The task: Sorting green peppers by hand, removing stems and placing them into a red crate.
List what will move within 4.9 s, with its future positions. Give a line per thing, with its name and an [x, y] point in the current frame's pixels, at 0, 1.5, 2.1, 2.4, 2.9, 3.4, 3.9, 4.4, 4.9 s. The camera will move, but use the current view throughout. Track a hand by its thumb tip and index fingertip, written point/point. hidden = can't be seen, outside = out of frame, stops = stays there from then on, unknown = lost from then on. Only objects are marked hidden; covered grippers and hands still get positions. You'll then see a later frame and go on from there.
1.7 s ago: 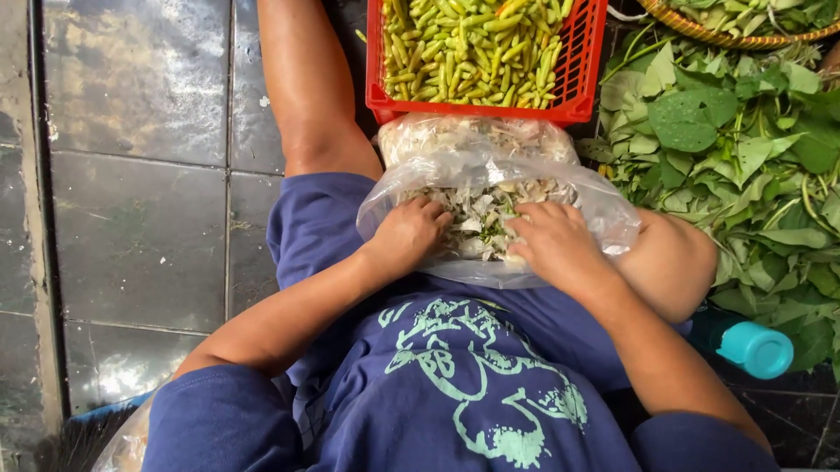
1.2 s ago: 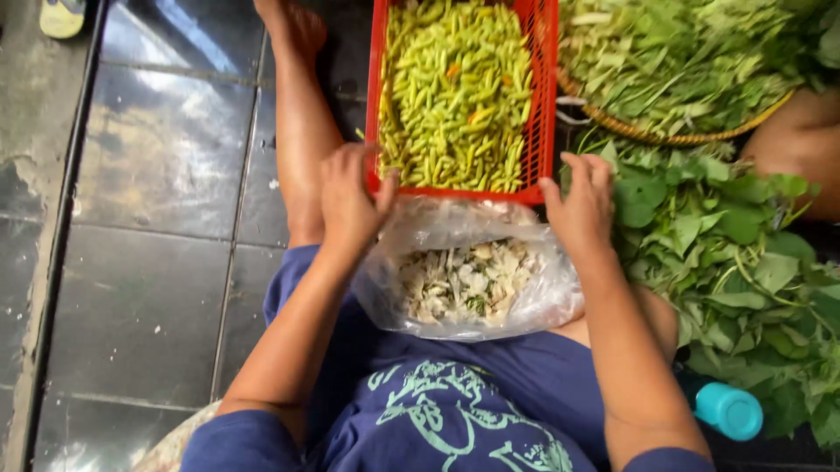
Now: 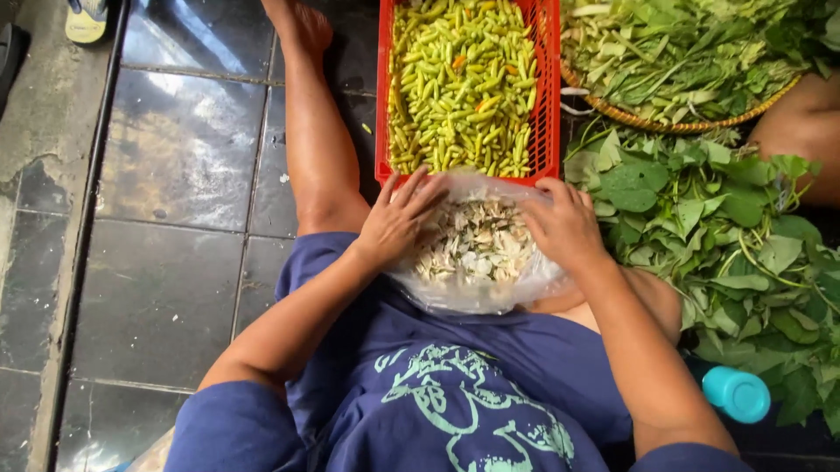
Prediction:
clear plastic bag of peels and peppers: [475, 245] [463, 250] [581, 55] outside outside outside outside outside outside
left hand: [439, 235]/[449, 191] [410, 213]/[369, 200] [468, 33]/outside outside outside outside outside outside outside
right hand: [523, 218]/[525, 204] [515, 250]/[554, 211] [700, 36]/[696, 2] outside outside outside [568, 8]/outside outside outside

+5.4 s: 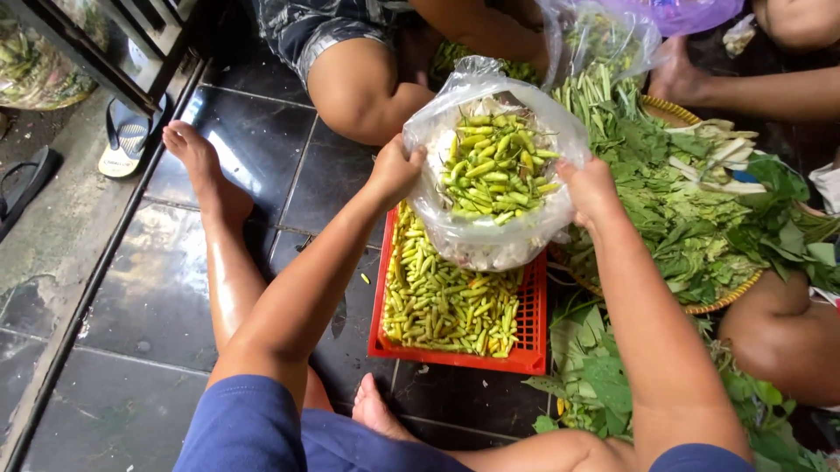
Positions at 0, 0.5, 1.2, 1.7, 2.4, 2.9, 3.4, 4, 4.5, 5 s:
clear plastic bag of peels and peppers: [496, 168] [500, 218] [483, 168] [484, 165] [484, 164] [473, 158] [515, 230] [479, 405] [470, 403] [473, 410]
left hand: [429, 150]/[419, 151] [437, 203]/[424, 201] [413, 159]/[398, 145] [433, 128]/[429, 109] [423, 119]/[415, 103] [426, 146]/[406, 145] [453, 215]/[431, 212] [430, 399]/[413, 393] [424, 401]/[407, 390] [421, 407]/[395, 391]
right hand: [562, 165]/[567, 166] [570, 199]/[576, 194] [547, 152]/[563, 135] [550, 128]/[557, 117] [532, 130]/[537, 132] [523, 160]/[527, 159] [579, 226]/[584, 228] [530, 401]/[536, 397] [515, 395]/[525, 386] [527, 412]/[549, 395]

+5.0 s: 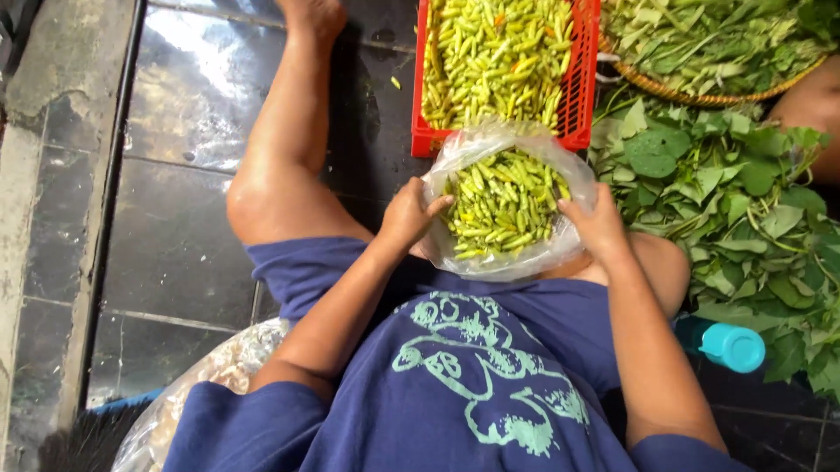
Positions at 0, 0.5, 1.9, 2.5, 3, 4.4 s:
clear plastic bag of peels and peppers: [503, 203] [483, 232] stops
handful of green peppers: hidden hidden hidden hidden [492, 223] [514, 246]
left hand: [451, 202]/[424, 192] [492, 200]/[498, 161] [484, 226]/[486, 210] [472, 217]/[468, 214] [487, 203]/[481, 206] [471, 219]/[467, 213]
right hand: [555, 204]/[579, 189] [495, 210]/[500, 167] [516, 215]/[515, 200] [506, 230]/[504, 213] [503, 222]/[498, 212] [511, 248]/[503, 231]

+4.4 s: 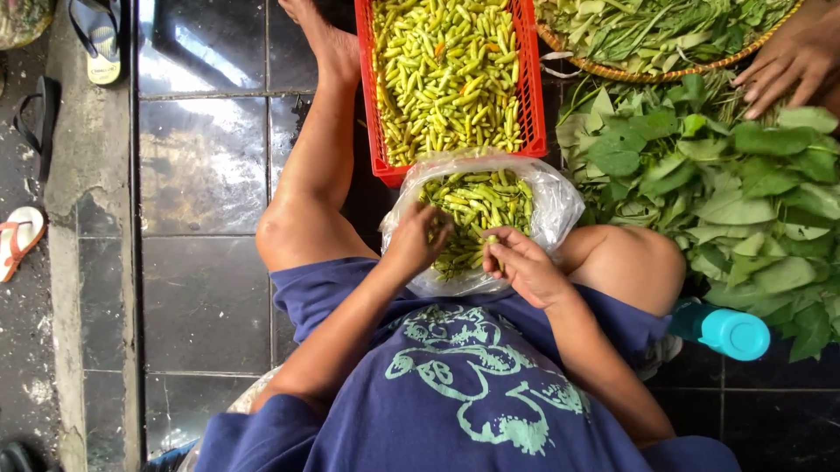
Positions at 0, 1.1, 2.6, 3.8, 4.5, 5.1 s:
handful of green peppers: [495, 246] [469, 224] [490, 245] [494, 239] [465, 247] [505, 244]
left hand: [451, 224]/[446, 218] [455, 239]/[454, 236] [417, 196]/[418, 183] [436, 209]/[435, 197] [445, 254]/[442, 254] [451, 240]/[440, 227]
right hand: [492, 249]/[483, 233] [477, 212]/[469, 216] [489, 235]/[476, 225] [501, 219]/[494, 222] [467, 232]/[459, 235] [509, 220]/[499, 227]

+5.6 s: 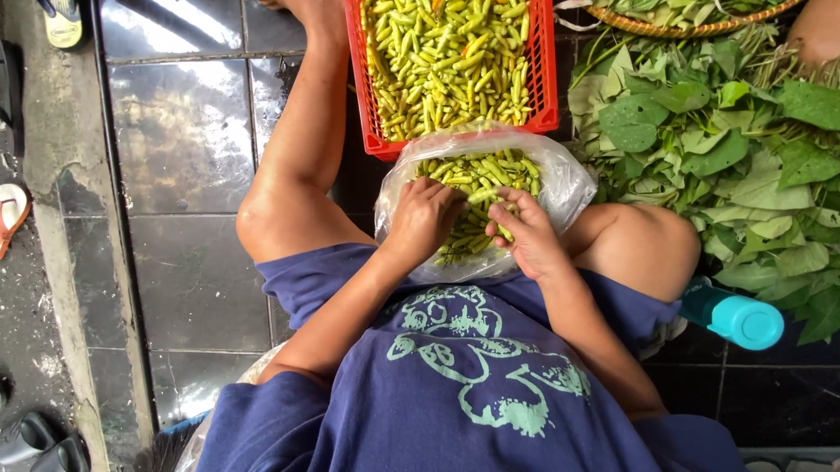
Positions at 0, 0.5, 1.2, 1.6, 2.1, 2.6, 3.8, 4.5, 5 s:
handful of green peppers: [503, 219] [508, 225] [519, 230] [504, 223] [533, 210] [520, 188] [498, 198] [505, 201] [528, 129]
left hand: [465, 206]/[462, 202] [475, 232]/[469, 228] [479, 198]/[473, 193] [472, 216]/[465, 220] [466, 202]/[467, 188] [450, 176]/[444, 171] [463, 193]/[458, 198] [446, 194]/[446, 199] [432, 224]/[413, 211]
right hand: [493, 206]/[494, 197] [508, 201]/[501, 209] [512, 212]/[505, 203] [497, 206]/[492, 205] [540, 184]/[532, 188] [510, 169]/[501, 170] [476, 192]/[481, 184] [483, 195]/[483, 186] [513, 97]/[507, 80]

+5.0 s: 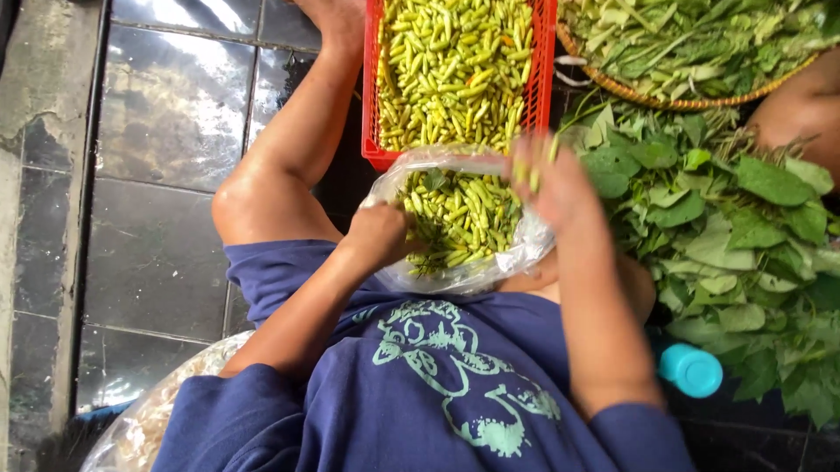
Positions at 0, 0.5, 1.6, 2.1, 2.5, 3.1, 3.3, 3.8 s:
small bunch of green peppers: hidden hidden hidden hidden [469, 219] [470, 220] [478, 216] [495, 218]
left hand: [425, 245]/[408, 230] [436, 204]/[423, 203] [415, 231]/[414, 221] [434, 249]/[428, 236] [458, 234]/[452, 232] [455, 239]/[454, 238] [440, 239]/[440, 236] [434, 229]/[431, 226]
right hand: [523, 140]/[518, 124] [504, 184]/[506, 174] [490, 243]/[494, 234] [458, 248]/[455, 228] [470, 220]/[472, 208] [465, 216]/[469, 214] [467, 210]/[467, 208] [496, 190]/[493, 186]

